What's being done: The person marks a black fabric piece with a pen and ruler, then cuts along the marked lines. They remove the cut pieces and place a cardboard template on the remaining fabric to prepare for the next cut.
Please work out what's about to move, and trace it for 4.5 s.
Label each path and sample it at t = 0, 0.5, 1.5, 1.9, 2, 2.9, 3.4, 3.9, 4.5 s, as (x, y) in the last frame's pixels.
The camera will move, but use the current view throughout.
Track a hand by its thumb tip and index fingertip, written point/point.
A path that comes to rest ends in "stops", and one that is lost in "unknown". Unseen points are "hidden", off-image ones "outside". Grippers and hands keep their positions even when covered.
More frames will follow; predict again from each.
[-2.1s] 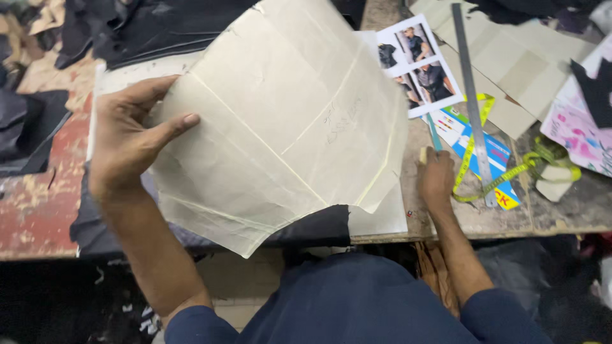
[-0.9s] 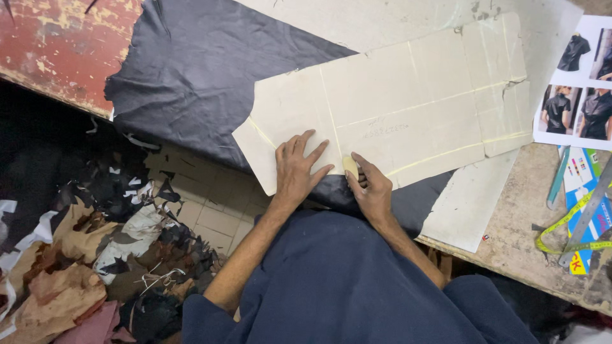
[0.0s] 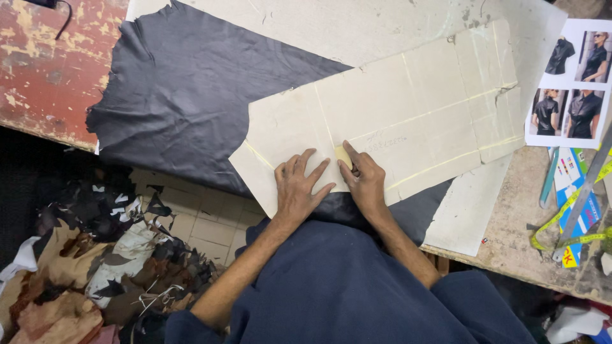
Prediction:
yellow tailor's chalk: (343, 155) (331, 118) (510, 204) (517, 218) stops
left hand: (334, 188)/(327, 162) (333, 187)/(329, 162) (259, 200)/(234, 189) (298, 189)/(267, 175) (335, 186)/(312, 159) (361, 187)/(325, 143) (358, 185)/(321, 141) (351, 179)/(309, 137) (282, 174)/(249, 173)
right hand: (339, 163)/(346, 141) (328, 127)/(334, 103) (504, 200)/(520, 197) (462, 185)/(501, 169) (413, 170)/(444, 137) (377, 93)/(393, 51) (402, 123)/(424, 89) (442, 106)/(445, 86) (411, 221)/(422, 198)

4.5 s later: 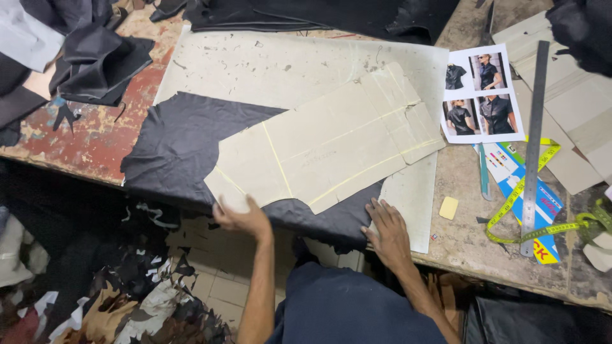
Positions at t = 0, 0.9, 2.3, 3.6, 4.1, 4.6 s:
cardboard garment template with green printed back: (330, 143) (336, 154) (378, 157) (509, 253) hidden hidden
left hand: (253, 199)/(224, 197) (267, 246)/(258, 221) (250, 132)/(258, 124) (373, 177)/(364, 142) (317, 152)/(307, 123) (165, 150)/(136, 141)
right hand: (364, 229)/(370, 206) (329, 210)/(318, 190) (431, 178)/(460, 169) outside/(589, 301) unknown

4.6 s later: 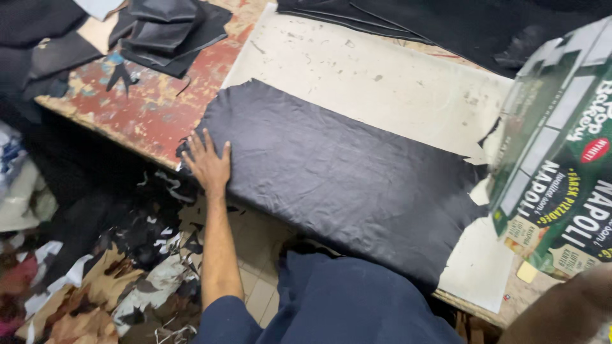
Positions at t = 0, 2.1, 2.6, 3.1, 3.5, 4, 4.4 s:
black leather hide with ragged edges: (335, 182) (387, 106) (397, 125) (391, 126) (389, 131) (391, 129) (387, 136)

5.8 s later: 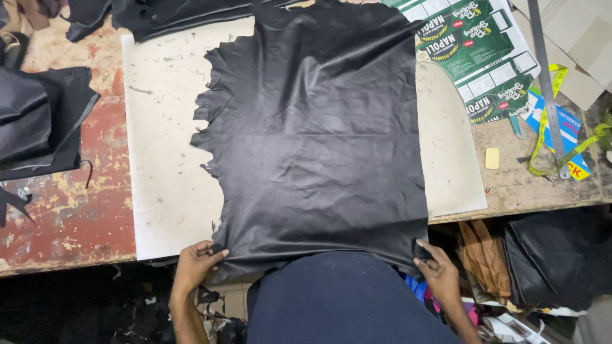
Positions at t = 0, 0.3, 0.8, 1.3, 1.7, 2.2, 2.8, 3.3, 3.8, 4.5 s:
black leather hide with ragged edges: (318, 139) (322, 146) (326, 150) (322, 155) (324, 157) (324, 157) (325, 157) (324, 162) (357, 33) (296, 68)
left hand: (226, 253)/(222, 253) (238, 268)/(236, 264) (242, 270)/(243, 259) (224, 259)/(222, 256) (223, 255)/(220, 250) (223, 257)/(220, 252) (223, 257)/(221, 251) (210, 243)/(214, 236) outside/(79, 13) (209, 168)/(206, 163)
right hand: (415, 260)/(419, 241) (419, 273)/(424, 257) (424, 282)/(428, 266) (423, 279)/(425, 262) (418, 278)/(419, 262) (417, 279)/(417, 264) (416, 278)/(416, 263) (432, 245)/(428, 236) (595, 38)/(608, 26) (423, 164)/(421, 152)

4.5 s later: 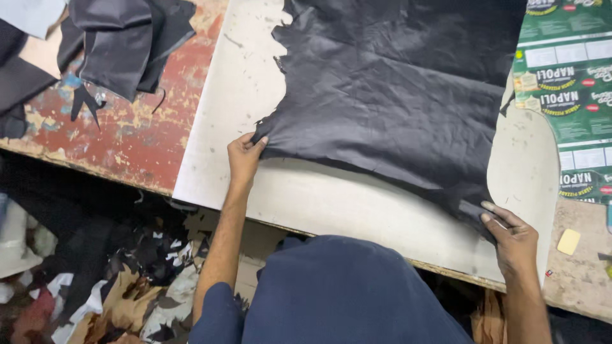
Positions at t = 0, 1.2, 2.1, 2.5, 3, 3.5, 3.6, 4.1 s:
cardboard garment template with green printed back: (569, 86) (569, 86) (569, 86) (569, 86) (569, 86) outside outside (486, 88)
black leather hide with ragged edges: (392, 72) (384, 103) (377, 91) (384, 81) (393, 60) stops
left hand: (267, 138)/(265, 133) (259, 160)/(252, 151) (372, 136)/(359, 104) (447, 191)/(458, 161) (498, 246)/(507, 212) (608, 102)/outside outside (386, 109)/(371, 103)
right hand: (484, 218)/(486, 205) (307, 150)/(338, 116) (482, 231)/(502, 224) (451, 221)/(454, 219) (582, 199)/(571, 193) outside outside (562, 180)/(574, 155)

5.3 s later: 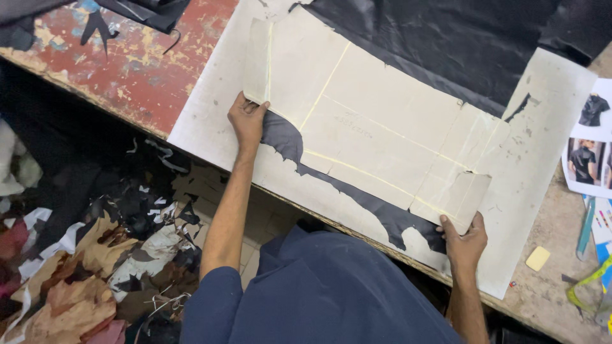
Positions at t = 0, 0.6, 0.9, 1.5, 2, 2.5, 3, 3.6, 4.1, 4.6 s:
cardboard garment template with green printed back: (368, 119) (354, 117) (352, 120) (363, 121) (366, 119) (365, 121) (380, 112) (361, 125) (362, 124) (348, 120)
left hand: (268, 102)/(259, 88) (260, 111)/(251, 101) (254, 111)/(246, 101) (263, 111)/(253, 99) (265, 109)/(254, 96) (283, 110)/(264, 91) (318, 75)/(314, 65) (283, 116)/(273, 105) (283, 121)/(274, 113) (282, 122)/(270, 108)
right hand: (444, 216)/(457, 208) (454, 227)/(469, 217) (447, 225)/(453, 209) (458, 231)/(459, 212) (458, 224)/(460, 209) (459, 223)/(468, 208) (470, 188)/(482, 179) (460, 191)/(471, 179) (460, 189)/(474, 183) (453, 229)/(472, 213)

